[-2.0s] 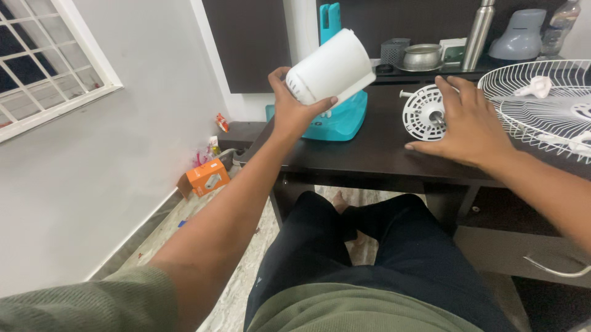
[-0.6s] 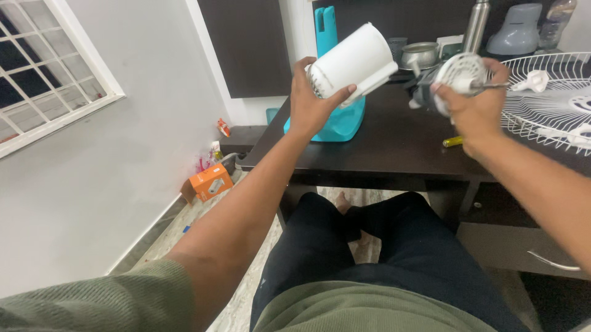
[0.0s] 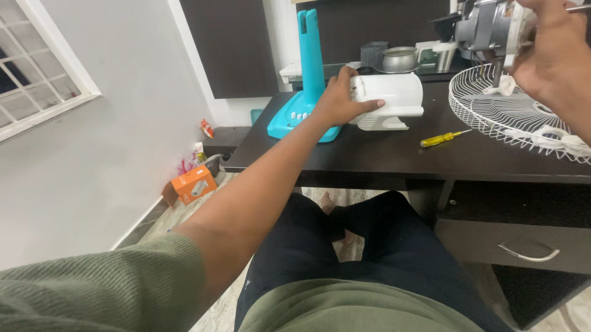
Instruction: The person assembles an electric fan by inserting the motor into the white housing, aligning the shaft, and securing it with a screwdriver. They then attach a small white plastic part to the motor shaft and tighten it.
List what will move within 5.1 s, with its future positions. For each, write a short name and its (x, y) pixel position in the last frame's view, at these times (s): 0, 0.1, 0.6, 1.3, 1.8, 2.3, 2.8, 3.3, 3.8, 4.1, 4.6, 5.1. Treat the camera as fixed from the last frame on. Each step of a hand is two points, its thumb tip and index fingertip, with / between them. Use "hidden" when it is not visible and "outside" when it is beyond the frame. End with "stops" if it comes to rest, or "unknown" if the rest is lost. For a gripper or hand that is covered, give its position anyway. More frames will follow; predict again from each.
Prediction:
white plastic motor housing: (388, 100) (390, 100) (384, 105) (384, 105) (403, 83) (407, 98) (410, 104) (407, 106) (419, 105) (418, 107) (411, 108) (410, 100)
fan motor with shaft and white front plate: (489, 28) (489, 30) (458, 58) (474, 66) (518, 46) (489, 32) (445, 57) (429, 61) (428, 59) (425, 62) (419, 68) (446, 67)
left hand: (383, 106)/(355, 71) (383, 108)/(355, 77) (384, 45)/(389, 27) (395, 69)/(378, 52) (402, 114)/(368, 75) (408, 148)/(377, 92) (409, 146)/(381, 89) (410, 146)/(380, 91) (407, 147)/(386, 93) (408, 151)/(386, 105) (404, 152)/(384, 103) (399, 148)/(382, 92)
right hand: (524, 2)/outside (519, 3)/(520, 6) (477, 36)/(467, 37) (491, 48)/(486, 50) (542, 18)/(507, 29) (512, 14)/(501, 30) (448, 48)/(467, 32) (426, 46)/(453, 35) (421, 73)/(429, 33) (418, 80)/(426, 35) (410, 93)/(418, 43) (436, 82)/(449, 51)

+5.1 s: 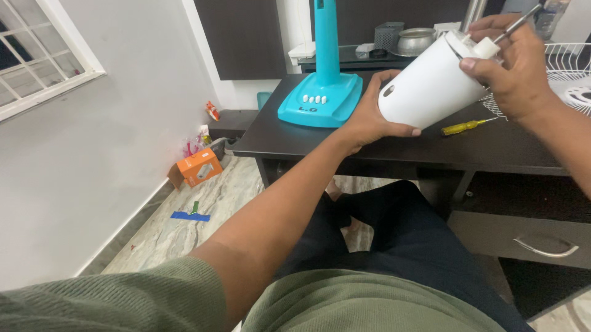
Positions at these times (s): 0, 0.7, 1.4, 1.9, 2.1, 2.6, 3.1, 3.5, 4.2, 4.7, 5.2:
white plastic motor housing: (431, 86) (429, 90) (423, 86) (417, 84) (412, 90) (404, 92) (399, 96) (400, 95) (403, 103) stops
fan motor with shaft and white front plate: (475, 50) (458, 50) (444, 41) (433, 39) (423, 52) (411, 56) (401, 58) (401, 58) (393, 66) (393, 72) (384, 75)
left hand: (416, 137)/(399, 76) (416, 136)/(397, 87) (414, 131)/(391, 86) (428, 112)/(386, 78) (424, 111)/(386, 80) (420, 110)/(373, 58) (398, 106)/(377, 55) (399, 99)/(367, 40) (381, 94)/(361, 42) (379, 91)/(378, 66) (372, 96)/(371, 83)
right hand: (462, 66)/(479, 32) (445, 68)/(456, 37) (438, 59)/(441, 31) (407, 50)/(442, 35) (401, 40)/(439, 38) (413, 55)/(438, 46) (413, 56)/(413, 60) (410, 57)/(413, 61) (397, 85)/(381, 64) (406, 77)/(387, 58) (397, 79)/(374, 66)

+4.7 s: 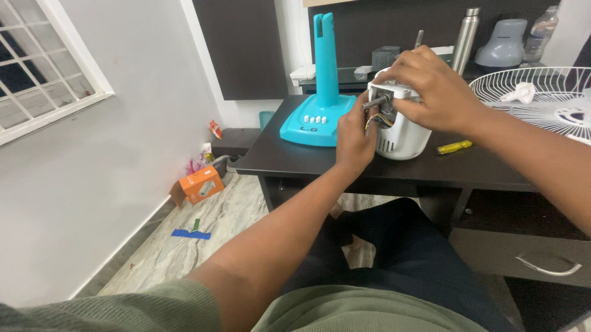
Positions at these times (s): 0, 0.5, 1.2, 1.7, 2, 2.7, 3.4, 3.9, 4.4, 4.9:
white plastic motor housing: (401, 124) (398, 127) (400, 124) (403, 119) (405, 120) (401, 116) (393, 114) (389, 112) (393, 114) (395, 115)
fan motor with shaft and white front plate: (388, 96) (379, 98) (382, 95) (407, 80) (406, 83) (410, 79) (394, 78) (383, 76) (385, 78) (390, 80)
left hand: (375, 113)/(374, 90) (369, 117)/(368, 105) (370, 119)/(366, 80) (365, 106)/(367, 80) (368, 109)/(375, 80) (413, 99)/(392, 42) (406, 104)/(388, 63) (395, 94)/(379, 63) (398, 94)/(388, 73) (403, 91)/(392, 73)
right hand: (400, 100)/(382, 83) (392, 102)/(370, 90) (393, 101)/(371, 88) (416, 108)/(410, 72) (407, 109)/(397, 78) (391, 126)/(435, 64) (380, 129)/(414, 60) (373, 130)/(409, 55) (381, 138)/(410, 80) (387, 138)/(406, 86)

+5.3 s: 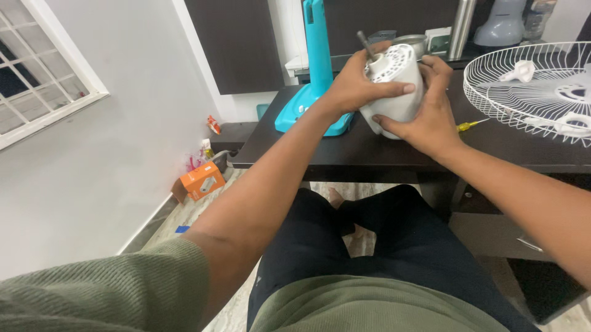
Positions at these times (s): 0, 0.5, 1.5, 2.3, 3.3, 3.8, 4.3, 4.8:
white plastic motor housing: (392, 100) (393, 96) (394, 90) (393, 91) (399, 94) stops
fan motor with shaft and white front plate: (388, 65) (391, 100) (402, 114) (409, 111) (424, 106) (432, 99) stops
left hand: (406, 91)/(388, 45) (396, 124)/(388, 66) (380, 138)/(394, 67) (392, 133)/(389, 68) (395, 134)/(370, 62) (386, 124)/(366, 81) (394, 123)/(372, 78) (398, 126)/(394, 103)
right hand: (378, 120)/(424, 57) (388, 124)/(405, 66) (416, 112)/(417, 84) (423, 104)/(430, 90) (412, 115)/(434, 74) (436, 94)/(456, 76) (439, 94)/(455, 75) (435, 97)/(453, 75)

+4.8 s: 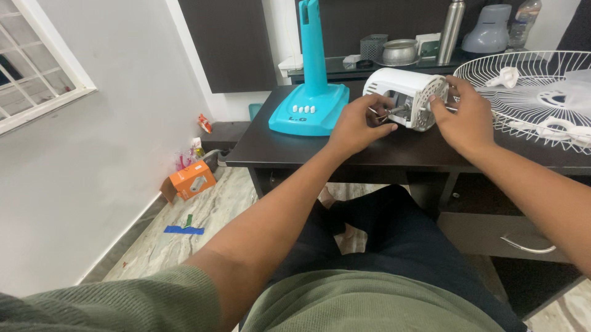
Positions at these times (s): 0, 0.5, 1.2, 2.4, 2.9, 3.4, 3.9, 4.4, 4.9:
white plastic motor housing: (401, 94) (392, 93) (394, 92) (397, 87) (383, 87) (382, 89) (387, 94) (386, 87) (392, 92)
fan motor with shaft and white front plate: (428, 103) (419, 103) (421, 102) (423, 93) (407, 87) (405, 100) (412, 101) (413, 93) (417, 98)
small white plastic neck joint: (505, 78) (505, 78) (505, 78) (505, 78) (505, 78) (505, 78) (505, 78) (489, 75) (483, 91)
left hand: (396, 128)/(392, 105) (381, 118)/(383, 112) (392, 126)/(388, 115) (390, 116)/(375, 81) (383, 121)/(360, 70) (396, 133)/(375, 75) (401, 126)/(365, 76) (407, 119)/(367, 70) (383, 108)/(376, 84)
right hand: (431, 100)/(449, 78) (402, 125)/(439, 74) (402, 121)/(441, 76) (413, 122)/(441, 66) (426, 102)/(393, 67) (414, 115)/(389, 89) (489, 81)/(491, 61) (474, 83)/(493, 71) (483, 96)/(482, 87)

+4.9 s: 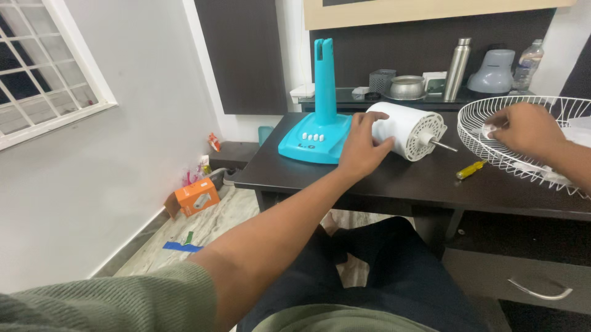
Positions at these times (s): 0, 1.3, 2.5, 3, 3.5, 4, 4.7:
small white plastic neck joint: (489, 131) (396, 130) (393, 132) (398, 144) (385, 155) (388, 160) hidden
left hand: (392, 140)/(385, 117) (399, 133)/(394, 127) (397, 135)/(388, 133) (400, 149)/(385, 138) (379, 157)/(367, 152) (395, 158)/(399, 148) (398, 156)/(394, 151)
right hand: (490, 133)/(489, 125) (436, 111)/(427, 110) (505, 156)/(507, 149) (507, 138)/(505, 132) (414, 152)/(409, 146) stops

